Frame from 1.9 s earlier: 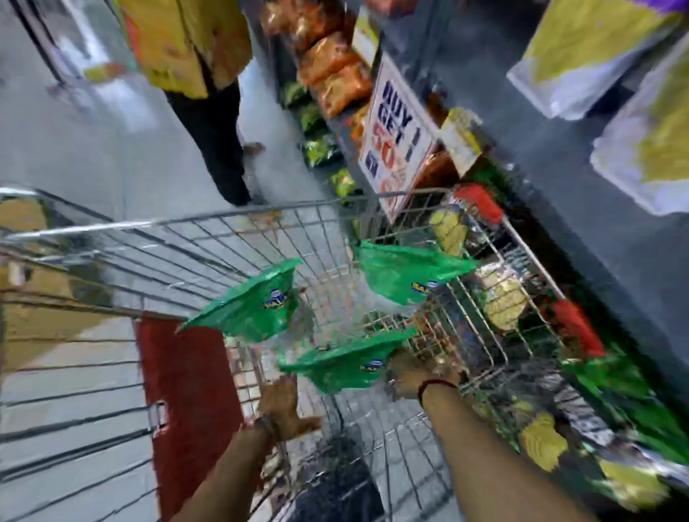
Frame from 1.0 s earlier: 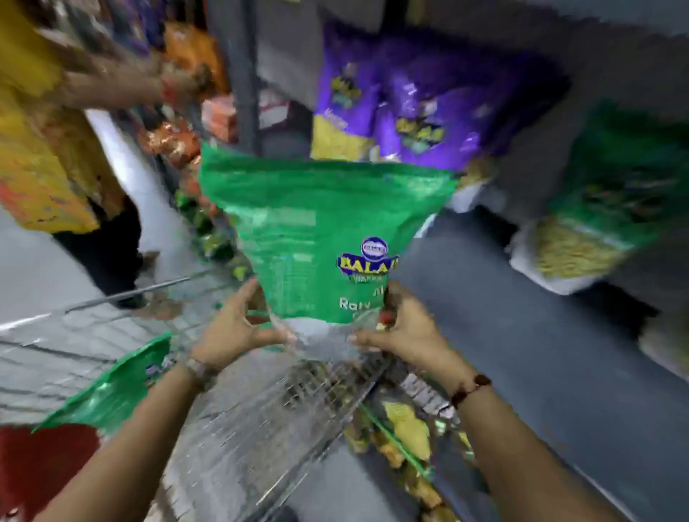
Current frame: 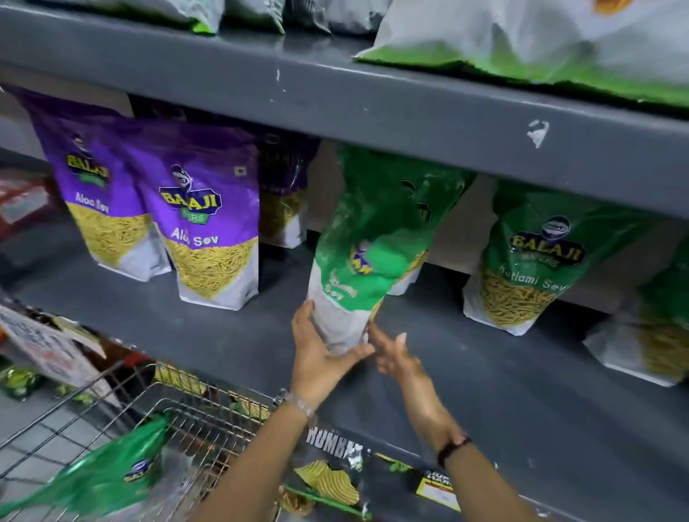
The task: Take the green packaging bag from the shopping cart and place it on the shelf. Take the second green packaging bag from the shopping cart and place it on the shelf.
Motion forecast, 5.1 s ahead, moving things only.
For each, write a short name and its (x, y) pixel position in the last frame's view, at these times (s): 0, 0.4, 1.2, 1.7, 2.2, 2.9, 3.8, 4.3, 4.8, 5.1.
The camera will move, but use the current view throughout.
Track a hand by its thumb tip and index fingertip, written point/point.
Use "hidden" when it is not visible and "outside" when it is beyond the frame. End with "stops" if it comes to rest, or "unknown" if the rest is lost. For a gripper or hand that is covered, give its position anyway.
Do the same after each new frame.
green Balaji Ratlami Sev bag: (361, 262) (348, 270) stops
green Balaji Ratlami Sev bag: (113, 476) (113, 476) (113, 476) (113, 476) (111, 451) (470, 327) (516, 327) (521, 301) (572, 306) (572, 306)
left hand: (377, 353)/(321, 304) (311, 320)/(314, 294) (242, 379)/(221, 356) outside (121, 503)/(85, 478) (430, 398)/(392, 341) (522, 401)/(470, 329) (442, 342)/(438, 313) (316, 437)/(278, 402) outside
right hand: (392, 332)/(361, 320) (383, 337)/(409, 287) (326, 373)/(340, 348) (175, 498)/(183, 432) (145, 490)/(151, 473) (464, 408)/(484, 348) (528, 378)/(519, 351) (491, 380)/(526, 335) (369, 440)/(373, 398) outside/(114, 492)

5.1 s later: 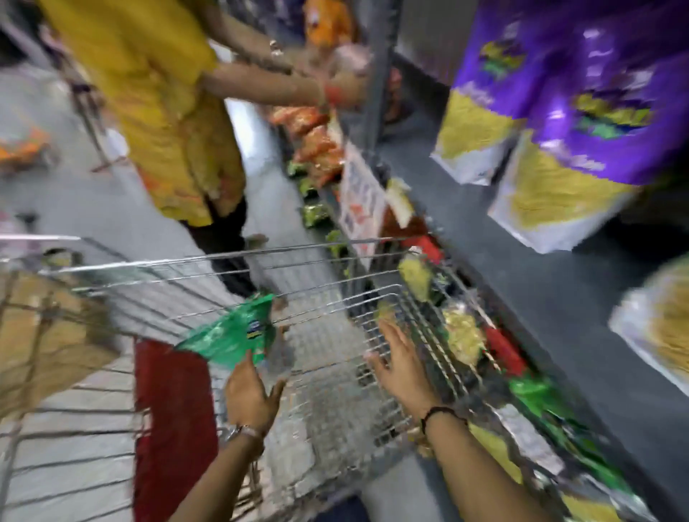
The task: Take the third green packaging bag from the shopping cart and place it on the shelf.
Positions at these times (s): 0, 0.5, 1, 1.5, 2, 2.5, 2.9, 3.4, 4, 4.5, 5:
green Balaji Ratlami Sev bag: (237, 334) (235, 341) (314, 300) outside hidden hidden hidden hidden hidden hidden hidden
left hand: (295, 365)/(255, 361) (249, 376)/(229, 360) (307, 346)/(288, 305) outside outside unknown
right hand: (367, 351)/(375, 318) (264, 363)/(265, 331) (317, 350)/(344, 312) outside unknown

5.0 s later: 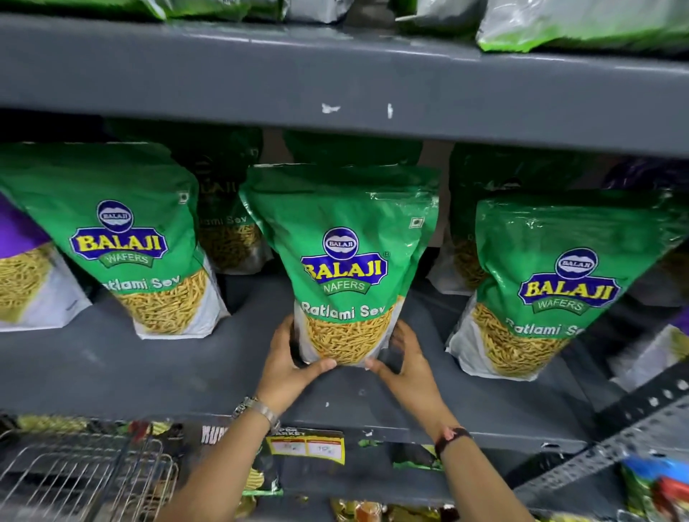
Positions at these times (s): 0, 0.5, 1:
green Balaji Ratlami Sev bag: (131, 245) (131, 245) (161, 256)
green Balaji Ratlami Sev bag: (344, 267) (359, 265) (359, 265)
left hand: (335, 362)/(303, 311) (164, 340)/(113, 309) (165, 342)/(151, 302)
right hand: (365, 362)/(387, 321) (218, 356)/(243, 317) (197, 347)/(220, 301)

